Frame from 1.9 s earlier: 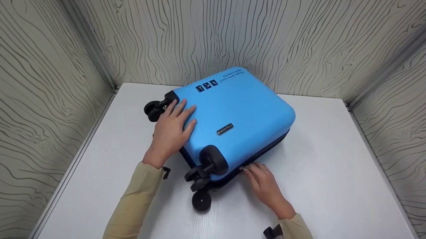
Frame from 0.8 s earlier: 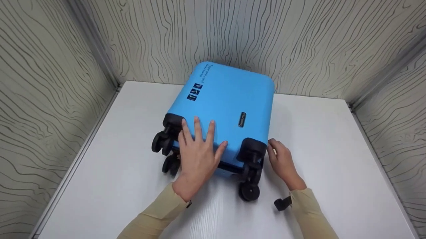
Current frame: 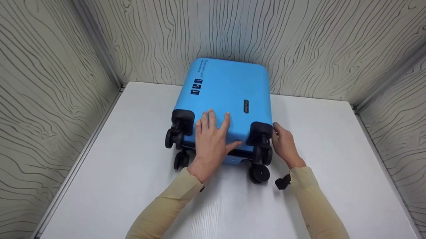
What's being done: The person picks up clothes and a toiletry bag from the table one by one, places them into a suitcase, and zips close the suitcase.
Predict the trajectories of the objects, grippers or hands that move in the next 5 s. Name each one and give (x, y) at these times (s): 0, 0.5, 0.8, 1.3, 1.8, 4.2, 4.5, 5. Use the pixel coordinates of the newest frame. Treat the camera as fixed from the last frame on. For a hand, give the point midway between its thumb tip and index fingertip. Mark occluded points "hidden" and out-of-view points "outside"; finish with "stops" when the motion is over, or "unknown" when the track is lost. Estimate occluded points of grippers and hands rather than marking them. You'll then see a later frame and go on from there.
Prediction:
blue hard-shell suitcase: (225, 110) (225, 107) (225, 106) (225, 106) (226, 107) (233, 109) (234, 109) (238, 111)
left hand: (240, 133) (240, 128) (239, 128) (239, 128) (239, 127) (256, 134) (248, 140) (215, 123)
right hand: (277, 136) (276, 133) (276, 135) (277, 144) (277, 153) (224, 165) (222, 167) (233, 175)

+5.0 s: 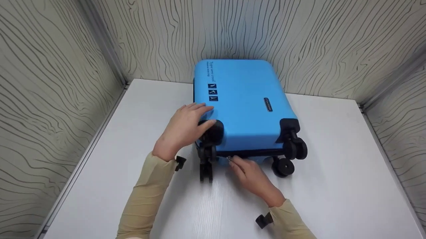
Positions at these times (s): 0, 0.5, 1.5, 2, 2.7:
blue hard-shell suitcase: (242, 109) (243, 120) (242, 121) (239, 120) (233, 118)
left hand: (219, 121) (219, 110) (214, 111) (215, 113) (218, 121)
right hand: (237, 173) (247, 190) (244, 189) (254, 185) (272, 176)

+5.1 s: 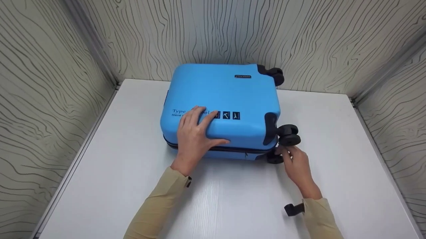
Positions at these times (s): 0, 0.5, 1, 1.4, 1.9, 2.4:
blue hard-shell suitcase: (220, 110) (220, 110) (220, 109) (220, 110) (222, 106) (224, 100)
left hand: (228, 133) (228, 133) (228, 132) (228, 133) (230, 129) (232, 121)
right hand: (285, 155) (277, 165) (260, 169) (254, 167) (255, 162) (255, 153)

